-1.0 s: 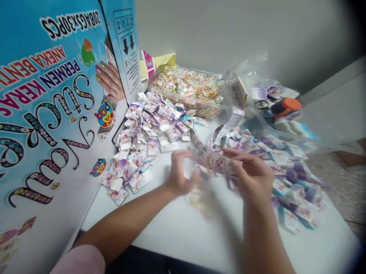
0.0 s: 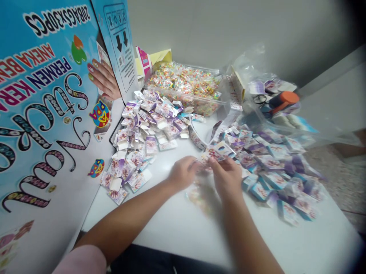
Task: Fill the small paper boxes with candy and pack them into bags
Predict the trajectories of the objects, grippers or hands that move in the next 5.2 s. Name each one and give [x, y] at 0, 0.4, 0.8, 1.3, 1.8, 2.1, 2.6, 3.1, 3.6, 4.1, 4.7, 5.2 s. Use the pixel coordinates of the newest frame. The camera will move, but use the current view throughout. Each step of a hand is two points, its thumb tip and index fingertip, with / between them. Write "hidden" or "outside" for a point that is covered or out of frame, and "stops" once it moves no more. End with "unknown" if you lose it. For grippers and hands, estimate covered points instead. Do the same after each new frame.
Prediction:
small purple and white paper box: [168, 145] [168, 145] [168, 145] [168, 145] [168, 145] [168, 145] [168, 145] [169, 147] [178, 152] [187, 157] [197, 165] [196, 166]
small nail sticker sheet: hidden hidden [199, 162] [202, 164] [208, 159] [196, 159] [206, 159] [205, 162] [203, 164] [205, 163] [208, 157] [203, 158]
left hand: [200, 164]/[200, 166] [196, 163]/[198, 164] [198, 166]/[193, 158] [203, 166]/[198, 167] [204, 170]/[201, 166] [200, 165]/[193, 162] [199, 162]/[192, 157] [192, 165]/[189, 156] [185, 160]/[180, 148] [187, 162]/[191, 154] [205, 167]/[201, 165] [206, 174]/[202, 166]
right hand: [210, 159]/[213, 159] [204, 162]/[208, 149] [207, 161]/[206, 173] [211, 159]/[208, 161] [207, 160]/[206, 159] [200, 164]/[195, 160] [209, 158]/[206, 164] [213, 164]/[207, 170] [204, 183]/[199, 183] [209, 169]/[214, 169] [215, 158]/[208, 153] [207, 166]/[198, 156]

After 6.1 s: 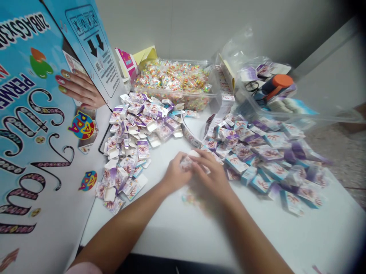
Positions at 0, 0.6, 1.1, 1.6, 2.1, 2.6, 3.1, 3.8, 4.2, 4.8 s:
left hand: [195, 167]/[191, 162] [186, 155]/[193, 161] [187, 162]/[191, 162] [172, 151]/[191, 154] [176, 153]/[192, 158] [180, 153]/[193, 163] [178, 154]/[193, 163] [180, 156]/[195, 166] [195, 163]/[194, 156] [177, 155]/[181, 156]
right hand: [193, 165]/[188, 159] [196, 163]/[192, 160] [190, 168]/[187, 167] [190, 167]/[188, 167] [189, 169]/[188, 172] [190, 171]/[187, 173] [184, 169]/[182, 168] [184, 173]/[181, 176] [198, 159]/[194, 160] [186, 163]/[177, 156]

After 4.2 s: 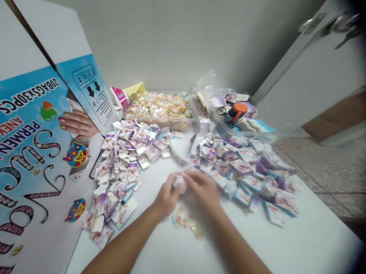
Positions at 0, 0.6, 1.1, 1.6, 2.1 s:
small purple and white paper box: [180, 183] [170, 187] hidden hidden hidden
left hand: [182, 182]/[182, 174] [166, 175]/[170, 176] [163, 172]/[170, 170] [170, 172]/[175, 176] [173, 172]/[173, 180]
right hand: [184, 178]/[182, 178] [173, 182]/[165, 176] [237, 158]/[231, 152] [200, 188]/[195, 191] [232, 226]/[228, 223]

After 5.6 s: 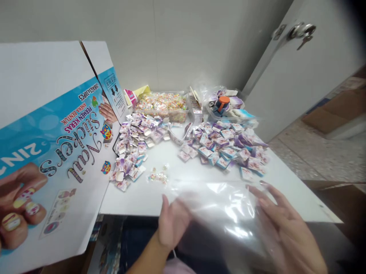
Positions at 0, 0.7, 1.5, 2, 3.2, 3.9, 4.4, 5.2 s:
clear plastic bag: [220, 221] [199, 202] [205, 198] [203, 217] [214, 219] [206, 197] [216, 198] [216, 198]
left hand: [165, 194]/[196, 194] [181, 187]/[183, 190] [179, 189]/[182, 196] [180, 201]/[182, 208] [185, 206]/[179, 191] [180, 202]/[187, 198] [197, 157]/[192, 142] [177, 145]/[181, 147]
right hand: [254, 199]/[258, 184] [208, 204]/[211, 188] [206, 220]/[198, 212] [233, 218]/[228, 219] outside/[195, 247] [202, 207]/[200, 193] [229, 179]/[229, 179] [221, 159]/[229, 157]

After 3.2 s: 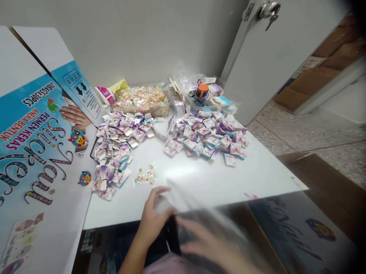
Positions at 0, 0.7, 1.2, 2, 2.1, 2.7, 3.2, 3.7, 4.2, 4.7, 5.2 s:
clear plastic bag: [200, 217] [193, 193] [199, 193] stops
stack of small purple and white boxes: hidden hidden hidden [167, 159] [168, 170] [174, 176] [180, 172] [176, 178] [180, 178] [183, 187] [185, 187]
stack of small blue and purple boxes: hidden hidden hidden hidden hidden [226, 156] [235, 161] [237, 157] [228, 162] [231, 170] [206, 186]
left hand: [173, 207]/[166, 191] [169, 201]/[175, 196] [182, 153]/[175, 138] [159, 144]/[164, 145] [157, 159]/[163, 160] [183, 174]/[175, 167] [185, 176]/[181, 166] [180, 181]/[173, 171] [181, 180]/[181, 175] [182, 192]/[186, 185] [186, 188]/[183, 186]
right hand: outside/[183, 251] [191, 202]/[188, 189] [213, 171]/[213, 171] [205, 150]/[212, 147] [206, 151]/[213, 148] [228, 161]/[228, 154] [237, 175]/[235, 167] [237, 157]/[236, 154] [225, 163]/[232, 157] [225, 172]/[232, 158] [204, 190]/[206, 179]

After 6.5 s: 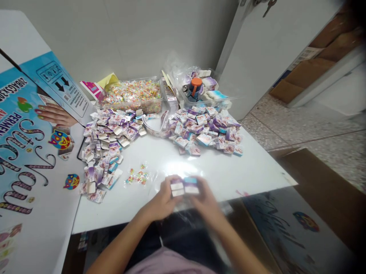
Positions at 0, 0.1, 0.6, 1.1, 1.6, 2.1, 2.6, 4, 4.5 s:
clear plastic bag: [188, 196] [188, 196] [188, 196] [188, 196] [188, 196] [184, 195] [187, 193] [211, 208] [209, 201]
stack of small purple and white boxes: [177, 187] [176, 189] [175, 189] [177, 190] [174, 219] [201, 212] [190, 211] [191, 188] hidden
stack of small blue and purple boxes: [191, 186] [189, 187] [188, 190] [188, 190] [191, 219] [215, 210] [202, 209] [199, 185] hidden
left hand: [181, 197]/[179, 179] [181, 201]/[177, 179] [184, 202]/[178, 183] [187, 202]/[183, 184] [187, 241]/[178, 208] [183, 216]/[179, 207] [179, 195]/[179, 197] [188, 204]/[179, 185] [212, 220]/[215, 207]
right hand: [189, 194]/[191, 178] [188, 197]/[188, 177] [188, 201]/[184, 181] [179, 208]/[183, 179] [180, 237]/[180, 209] [202, 221]/[199, 207] [193, 220]/[195, 207] [196, 199]/[192, 178] unknown

